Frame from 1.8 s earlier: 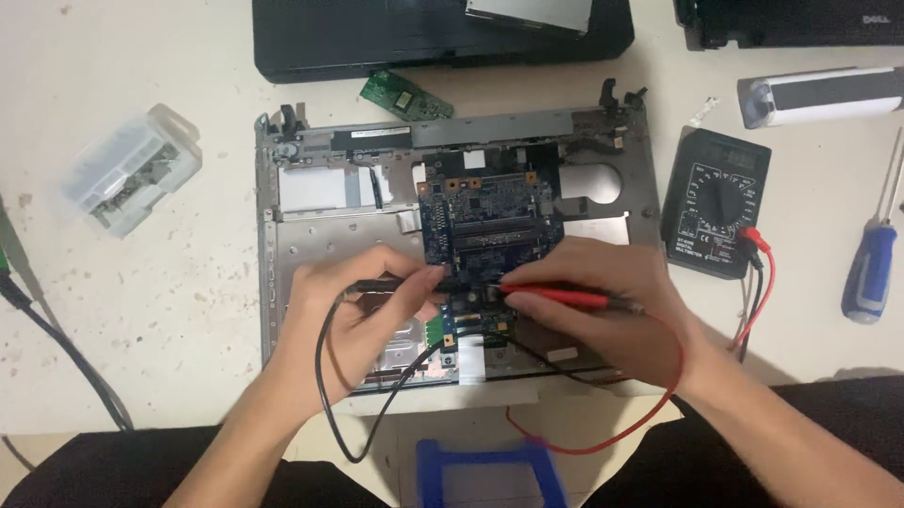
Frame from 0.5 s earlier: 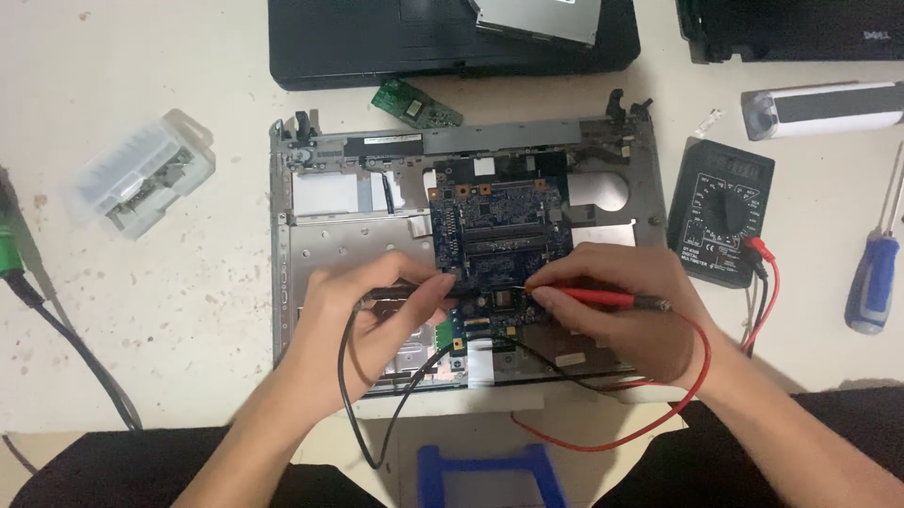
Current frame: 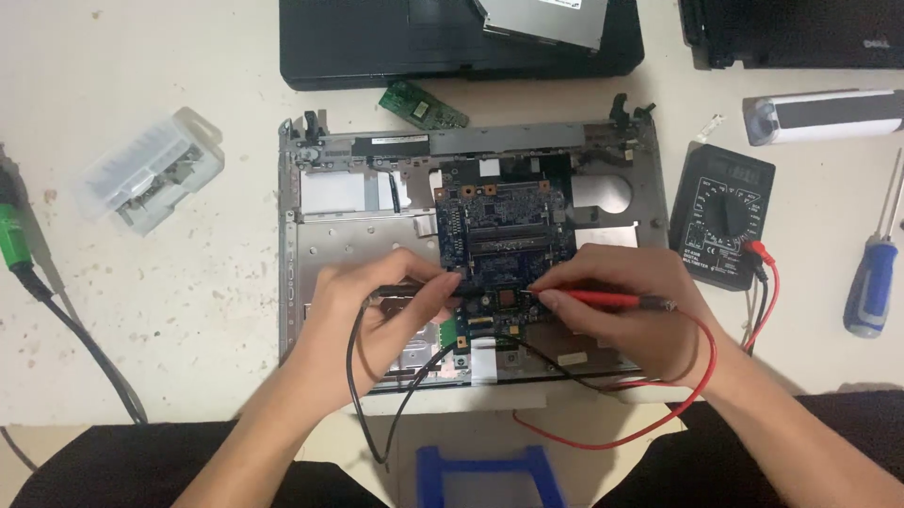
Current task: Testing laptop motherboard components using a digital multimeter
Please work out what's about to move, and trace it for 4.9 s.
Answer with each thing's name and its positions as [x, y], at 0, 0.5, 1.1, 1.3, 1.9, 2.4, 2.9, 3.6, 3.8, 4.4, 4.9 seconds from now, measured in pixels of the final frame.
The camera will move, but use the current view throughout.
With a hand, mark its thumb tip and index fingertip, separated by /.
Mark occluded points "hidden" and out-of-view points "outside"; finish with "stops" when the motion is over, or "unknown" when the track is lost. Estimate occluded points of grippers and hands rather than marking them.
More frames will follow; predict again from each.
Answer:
red multimeter probe: [603, 299] [604, 300] [604, 298] [603, 300] [605, 305] [605, 304] [605, 306] [599, 309] [598, 308] [580, 317] [584, 315]
right hand: [547, 296]/[535, 296] [551, 300]/[538, 298] [549, 298]/[538, 295] [550, 298]/[536, 296] [549, 312]/[537, 309] [549, 312]/[537, 311] [548, 313]/[536, 312] [541, 318]/[534, 319] [539, 319]/[529, 317] [527, 326]/[515, 317] [527, 321]/[519, 319]

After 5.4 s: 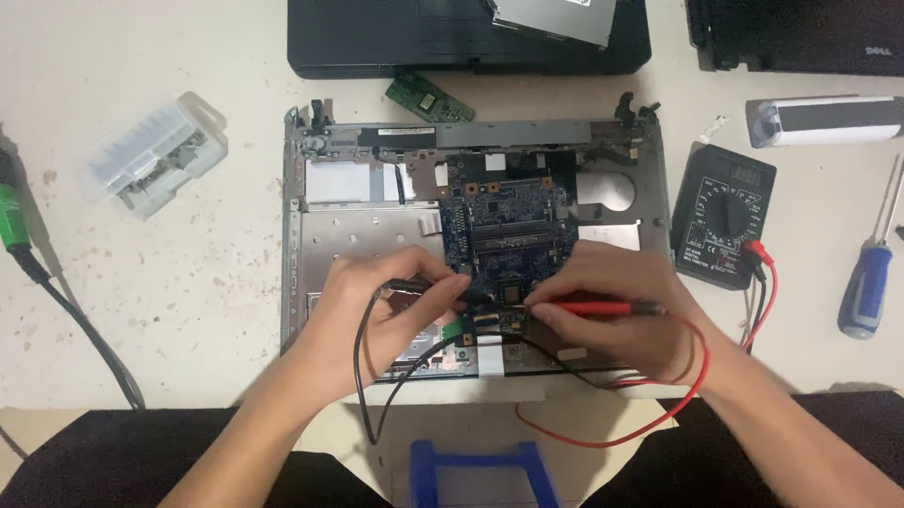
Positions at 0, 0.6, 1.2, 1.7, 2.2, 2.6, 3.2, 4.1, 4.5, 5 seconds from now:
red multimeter probe: [593, 308] [609, 303] [606, 296] [608, 288] [606, 295] [607, 290] [607, 290] [605, 295] stops
left hand: [465, 282]/[458, 302] [465, 280]/[458, 304] [462, 276]/[458, 296] [459, 272]/[455, 284] stops
right hand: [533, 312]/[528, 312] [554, 307]/[543, 309] [553, 299]/[543, 298] [554, 290]/[543, 287] [552, 297]/[541, 296] [553, 290]/[540, 290] [552, 291]/[539, 288] [549, 298]/[540, 297] [548, 299]/[542, 300] [552, 302]/[545, 303]

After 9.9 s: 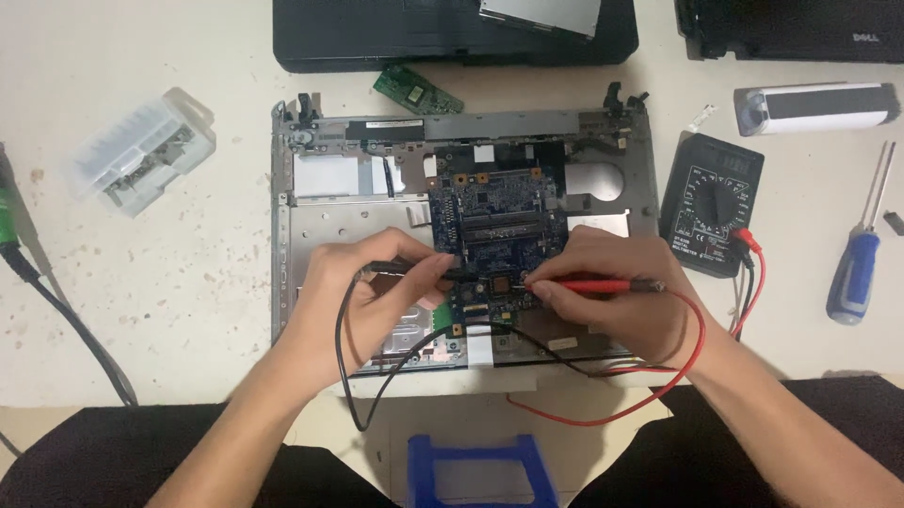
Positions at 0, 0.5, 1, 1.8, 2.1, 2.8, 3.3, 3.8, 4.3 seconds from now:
red multimeter probe: [592, 285] [594, 287] [594, 286] [591, 282] [595, 280] [591, 279] [591, 279] [590, 281] [574, 281]
right hand: [537, 288]/[529, 287] [539, 292]/[533, 293] [537, 291]/[531, 292] [538, 286]/[528, 283] [541, 283]/[533, 282] [539, 280]/[528, 277] [539, 277]/[526, 275] [538, 281]/[530, 278] [519, 280]/[513, 274]

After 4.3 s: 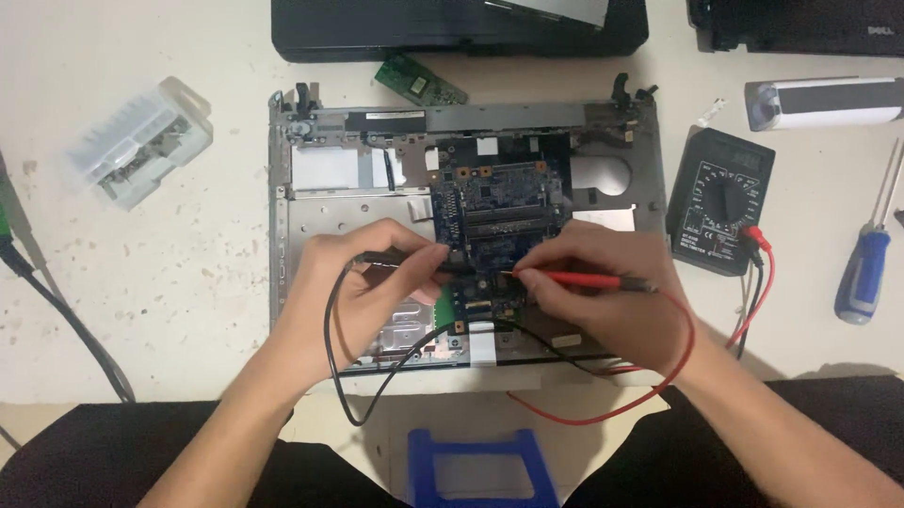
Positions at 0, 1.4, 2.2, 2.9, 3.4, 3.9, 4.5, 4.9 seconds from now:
right hand: [525, 278]/[518, 272] [517, 277]/[512, 275] [520, 279]/[516, 280] [519, 279]/[514, 285] [521, 283]/[511, 285] [522, 296]/[508, 285] [523, 280]/[512, 279] [521, 282]/[511, 281]

